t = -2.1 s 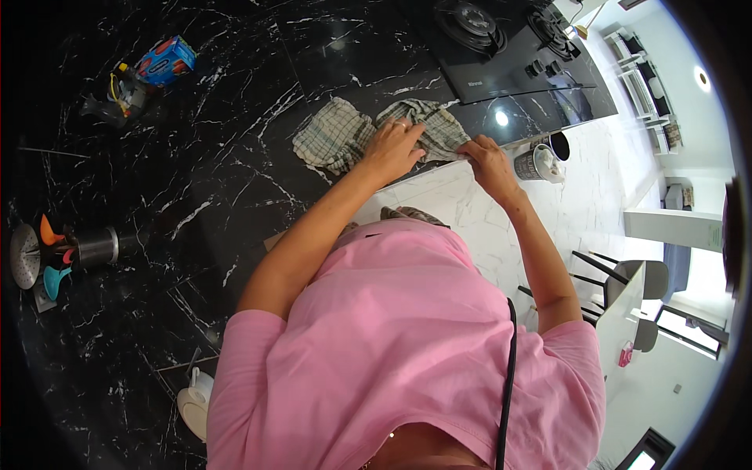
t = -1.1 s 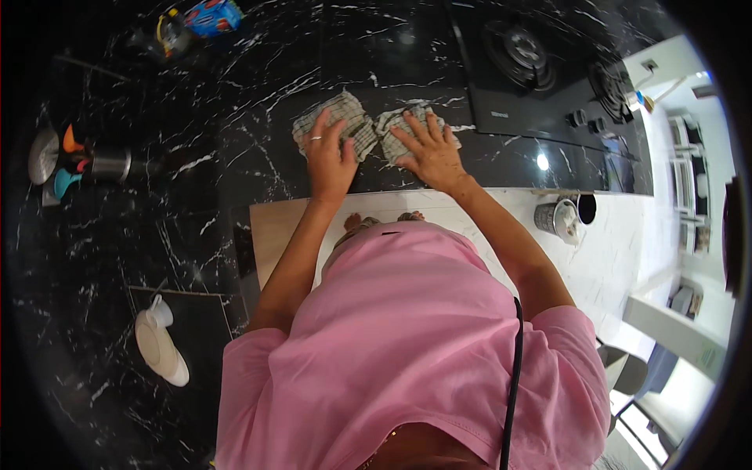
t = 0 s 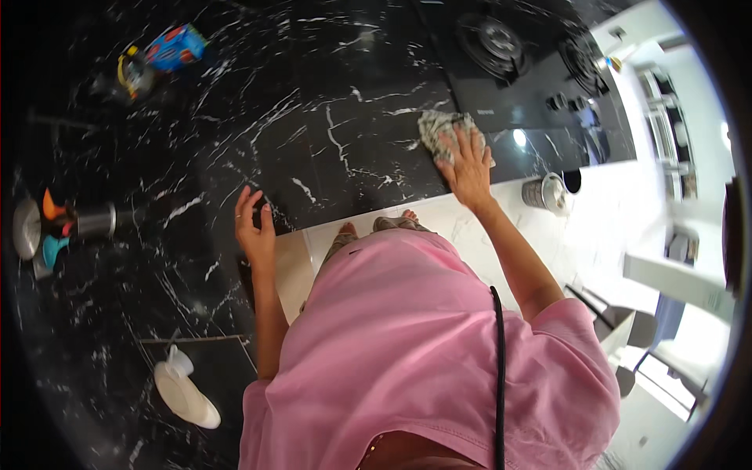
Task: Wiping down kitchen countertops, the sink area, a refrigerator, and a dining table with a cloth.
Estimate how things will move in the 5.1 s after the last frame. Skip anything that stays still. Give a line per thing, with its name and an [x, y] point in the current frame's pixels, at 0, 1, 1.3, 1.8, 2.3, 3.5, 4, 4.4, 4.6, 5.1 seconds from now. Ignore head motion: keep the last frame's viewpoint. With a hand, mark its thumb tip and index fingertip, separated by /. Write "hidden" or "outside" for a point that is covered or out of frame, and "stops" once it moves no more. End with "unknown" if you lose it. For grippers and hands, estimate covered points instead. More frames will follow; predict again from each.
checkered cloth: [450, 136] [474, 96] [502, 107] [514, 129] [513, 33] [427, 74] [333, 33] outside [370, 1] [368, 0]
left hand: [267, 207]/[261, 193] [417, 161]/[412, 127] [413, 160]/[406, 123] [411, 159]/[401, 122] [417, 160]/[406, 122] [426, 163]/[414, 126] [432, 174]/[419, 133] [437, 171]/[425, 133] stops
right hand: [420, 173]/[420, 142] [467, 115]/[468, 91] [492, 122]/[496, 99] [512, 142]/[512, 123] [519, 47]/[520, 31] [414, 92]/[408, 67] [323, 45]/[322, 24] outside [352, 6]/outside [343, 15]/outside

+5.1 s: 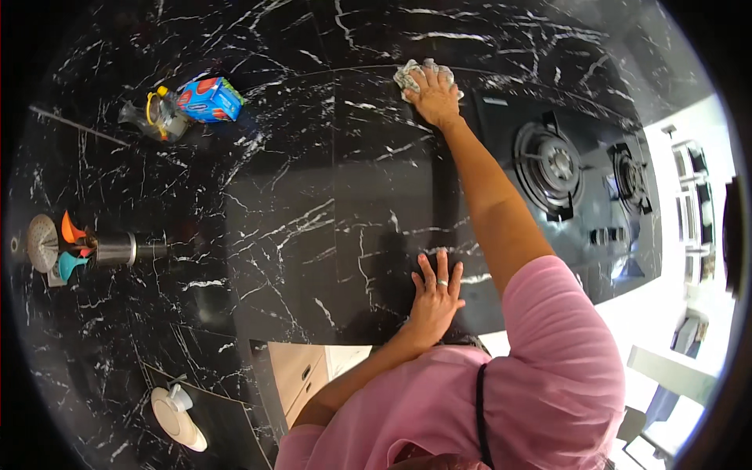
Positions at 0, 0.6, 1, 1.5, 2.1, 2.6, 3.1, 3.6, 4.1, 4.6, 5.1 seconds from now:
checkered cloth: [425, 81] [449, 239] [572, 278] [586, 271] [636, 241] [643, 220] [630, 149] [595, 117] [636, 142] [653, 233] [601, 266]
left hand: [460, 302]/[457, 264] [446, 299]/[442, 256] [435, 322]/[432, 281] [436, 322]/[434, 278] [432, 330]/[432, 284] [537, 306]/[543, 274] [562, 294]/[563, 260] [559, 300]/[562, 262] [559, 298]/[565, 259] [562, 288]/[564, 254] [497, 375]/[488, 364]
right hand: [394, 96]/[401, 74] [438, 263]/[438, 233] [551, 295]/[563, 274] [569, 283]/[584, 265] [625, 234]/[635, 224] [634, 222]/[640, 210] [623, 153]/[625, 139] [594, 126]/[584, 107] [631, 141]/[634, 131] [645, 234]/[652, 223] [586, 276]/[599, 257]

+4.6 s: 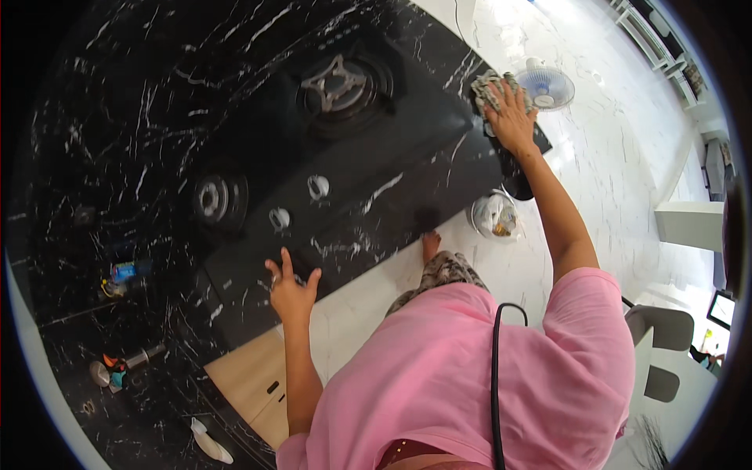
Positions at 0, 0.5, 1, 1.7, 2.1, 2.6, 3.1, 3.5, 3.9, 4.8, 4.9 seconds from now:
checkered cloth: [499, 94] [362, 224] [371, 220] [307, 256] [238, 300] [203, 331] [180, 352] [225, 418] [213, 406] outside outside
left hand: [317, 277]/[283, 252] [336, 367]/[319, 359] [380, 425]/[377, 423] [431, 418]/[428, 414] [417, 426]/[418, 422] [374, 427]/[373, 425] [282, 445]/[276, 448] [271, 446]/[264, 453] [268, 445]/[263, 451] [396, 423]/[405, 420] [398, 420]/[407, 415]
right hand: [482, 106]/[488, 83] [350, 247]/[345, 219] [375, 238]/[358, 216] [318, 269]/[292, 261] [255, 308]/[229, 308] [215, 338]/[196, 336] [187, 363]/[177, 357] [229, 418]/[222, 421] [223, 410]/[213, 412] outside outside

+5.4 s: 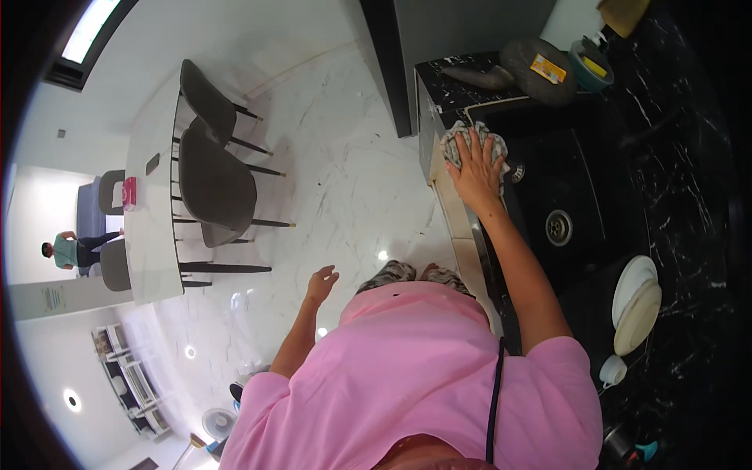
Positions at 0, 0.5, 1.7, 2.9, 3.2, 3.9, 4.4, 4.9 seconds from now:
checkered cloth: [474, 149] [438, 101] hidden [519, 433] [529, 405] [523, 318] [468, 257] [321, 320]
left hand: [338, 275]/[333, 268] [330, 248]/[328, 245] [472, 171]/[494, 156] unknown
right hand: [450, 166]/[460, 136] [432, 119]/[417, 94] unknown

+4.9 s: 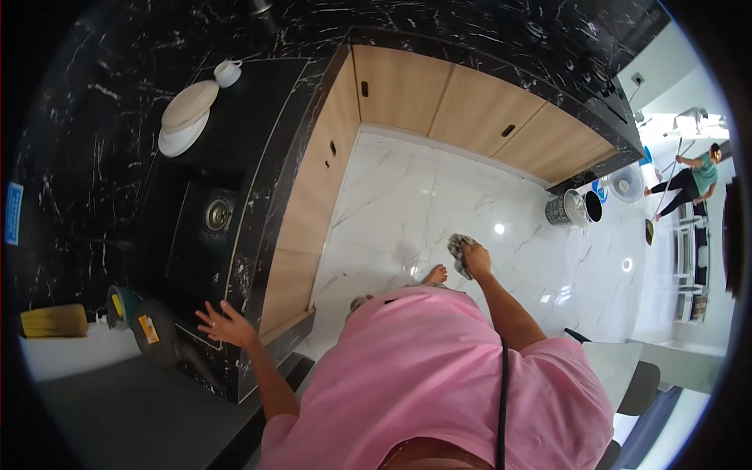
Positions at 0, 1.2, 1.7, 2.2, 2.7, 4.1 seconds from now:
checkered cloth: [461, 254] [550, 193] [568, 97] [590, 111] [597, 123] [624, 137]
right hand: [464, 242]/[468, 246] [561, 186]/[553, 190] [568, 100]/[572, 96] [586, 112]/[593, 105] [598, 132]/[603, 120] [602, 283]/[600, 286]

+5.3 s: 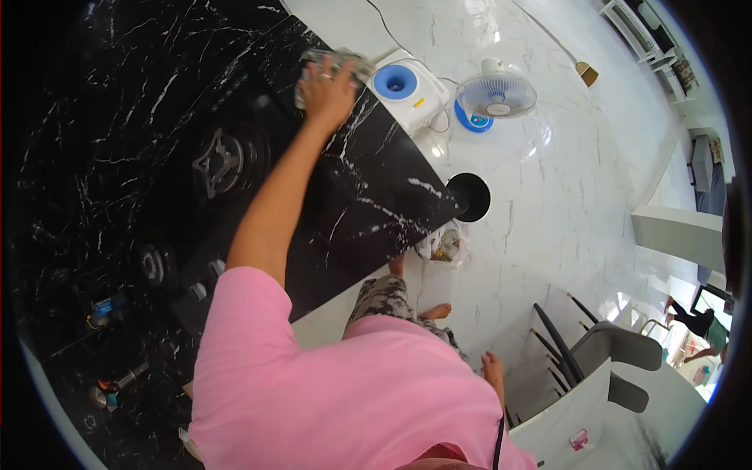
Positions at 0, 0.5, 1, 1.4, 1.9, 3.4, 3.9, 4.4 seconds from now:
checkered cloth: [334, 74] [388, 252] [342, 257] [393, 211] [254, 318] [216, 345] [205, 352] [168, 353]
left hand: [351, 84]/[350, 62] [392, 266]/[405, 250] [337, 262]/[318, 240] [397, 223]/[391, 193] [264, 318]/[247, 302] [222, 335]/[208, 325] [214, 348]/[201, 337] [171, 358]/[160, 349]
right hand: [482, 354]/[485, 350] [497, 327]/[499, 317] [509, 355]/[511, 350] [476, 373]/[479, 366] [455, 355]/[459, 346] [444, 365]/[449, 356] [392, 366]/[398, 356] [188, 366]/[173, 360]

